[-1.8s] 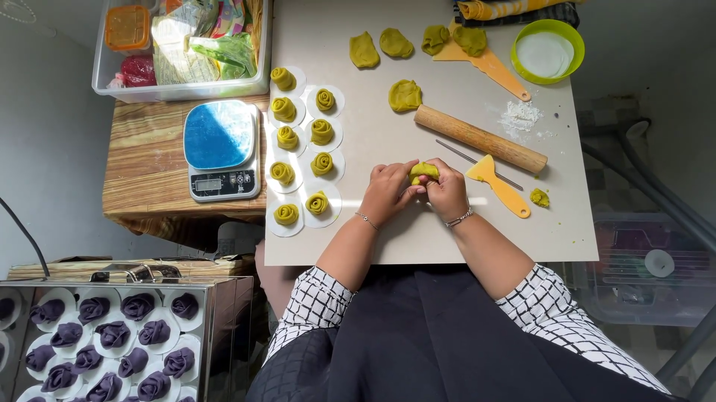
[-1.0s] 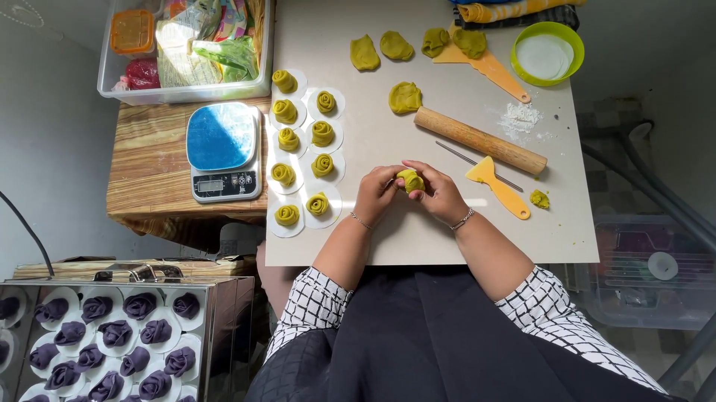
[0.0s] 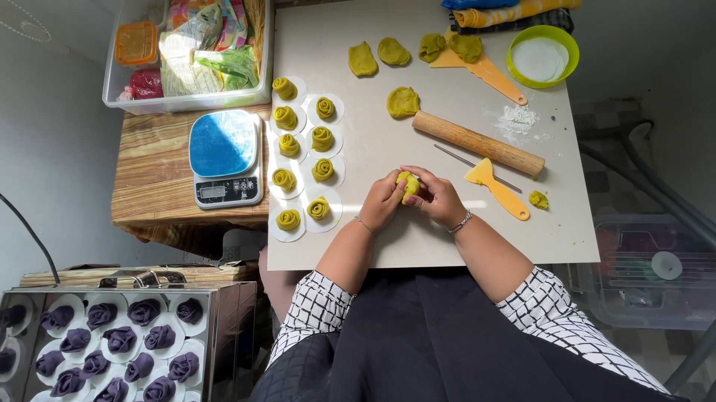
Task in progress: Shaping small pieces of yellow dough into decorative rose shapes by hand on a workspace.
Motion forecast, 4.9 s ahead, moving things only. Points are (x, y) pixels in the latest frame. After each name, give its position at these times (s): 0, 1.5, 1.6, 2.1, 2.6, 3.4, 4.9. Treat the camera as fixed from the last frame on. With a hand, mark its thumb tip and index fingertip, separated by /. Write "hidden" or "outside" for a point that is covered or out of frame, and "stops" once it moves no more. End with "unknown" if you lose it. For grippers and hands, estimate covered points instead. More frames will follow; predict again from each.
lump of yellow dough: (408, 185) (410, 187) (412, 190) (419, 187) (421, 179) (423, 182) (411, 183)
left hand: (404, 179)/(409, 180) (403, 175)/(408, 188) (405, 178)/(406, 195) (400, 182)/(405, 201) (415, 191)/(412, 176) (428, 213)/(417, 192) (409, 190)/(413, 178)
right hand: (405, 199)/(405, 170) (403, 203)/(401, 166) (391, 212)/(401, 164) (406, 183)/(402, 173) (416, 207)/(410, 166) (407, 186)/(407, 178) (401, 206)/(400, 166)

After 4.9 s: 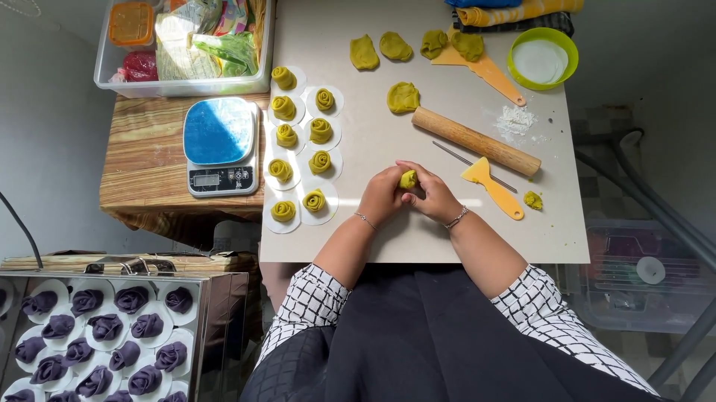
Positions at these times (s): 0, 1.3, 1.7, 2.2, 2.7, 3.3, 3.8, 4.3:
lump of yellow dough: (408, 179) (407, 181) (418, 174) (414, 174) (421, 171) (426, 178) (411, 173) (407, 177)
left hand: (406, 186)/(411, 173) (408, 179)/(406, 174) (417, 184)/(415, 169) (412, 183)/(402, 169) (414, 181)/(414, 159) (423, 196)/(426, 163) (413, 192)/(408, 156) (407, 183)/(401, 169)
right hand: (398, 201)/(398, 161) (393, 201)/(396, 158) (418, 171)/(412, 165) (399, 194)/(404, 156) (411, 176)/(414, 152) (418, 172)/(413, 175) (407, 196)/(410, 151) (400, 189)/(401, 160)

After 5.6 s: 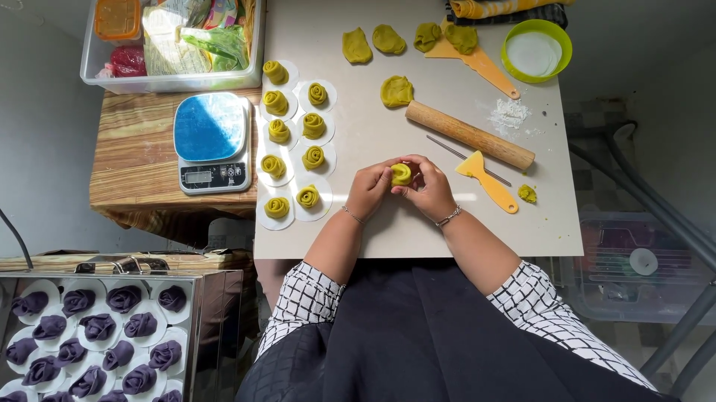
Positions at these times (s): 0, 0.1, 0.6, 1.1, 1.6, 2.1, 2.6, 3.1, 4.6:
left hand: (392, 167)/(404, 160) (395, 170)/(410, 161) (403, 174)/(404, 164) (395, 170)/(403, 182) (384, 169)/(404, 193) (416, 192)/(407, 185) (395, 169)/(399, 162) (396, 174)/(420, 164) (399, 166)/(422, 166)
right hand: (390, 191)/(402, 158) (391, 191)/(406, 158) (398, 186)/(402, 156) (387, 201)/(391, 159) (387, 193)/(389, 167) (418, 179)/(399, 168) (407, 184)/(391, 151) (402, 186)/(404, 155) (397, 183)/(403, 164)

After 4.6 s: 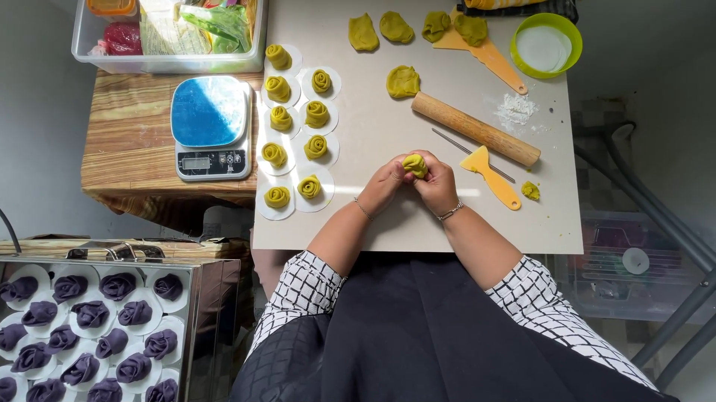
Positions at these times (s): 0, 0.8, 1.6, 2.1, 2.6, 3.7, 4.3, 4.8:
lump of yellow dough: (415, 165) (392, 159) (427, 158) (434, 155) (427, 152) (423, 162) (436, 167) (429, 166)
left hand: (405, 158)/(427, 159) (406, 156)/(410, 152) (393, 152)/(414, 162) (410, 162)/(409, 160) (400, 155)/(403, 156) stops
right hand: (401, 176)/(408, 157) (387, 197)/(403, 139) (418, 155)/(417, 150) (419, 143)/(415, 159) (412, 147)/(408, 140) (411, 168)/(427, 148) (413, 153)/(422, 171) (411, 152)/(421, 176)

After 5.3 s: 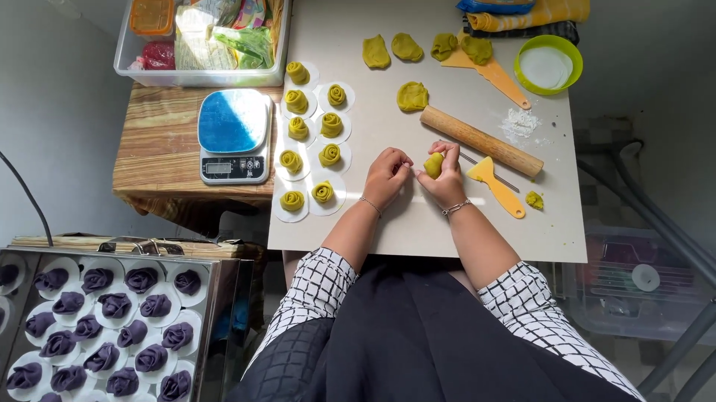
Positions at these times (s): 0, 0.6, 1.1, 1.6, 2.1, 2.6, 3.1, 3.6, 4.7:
lump of yellow dough: (433, 165) (440, 169) (439, 173) (431, 169) (439, 177) (442, 177) (432, 170) (437, 164) (439, 169)
right hand: (419, 169)/(440, 153) (426, 154)/(422, 167) (418, 160)/(421, 178) (418, 172)/(435, 156) (421, 165)/(424, 180) (422, 163)/(428, 189) (413, 171)/(433, 158) (432, 162)/(428, 153) (427, 163)/(428, 163)

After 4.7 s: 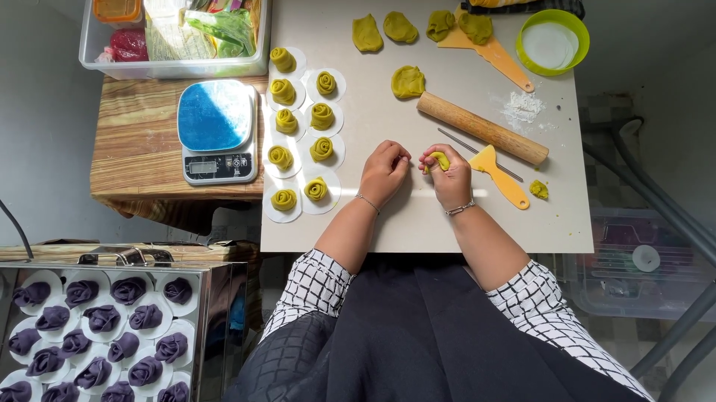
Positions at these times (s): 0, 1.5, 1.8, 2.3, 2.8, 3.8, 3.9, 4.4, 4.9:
right hand: (425, 156)/(426, 155) (428, 156)/(429, 144) (442, 157)/(423, 139) (418, 165)/(422, 156) (420, 163)/(439, 135) (426, 152)/(430, 148) (427, 159)/(428, 141) (417, 171)/(422, 143) (418, 166)/(423, 161)

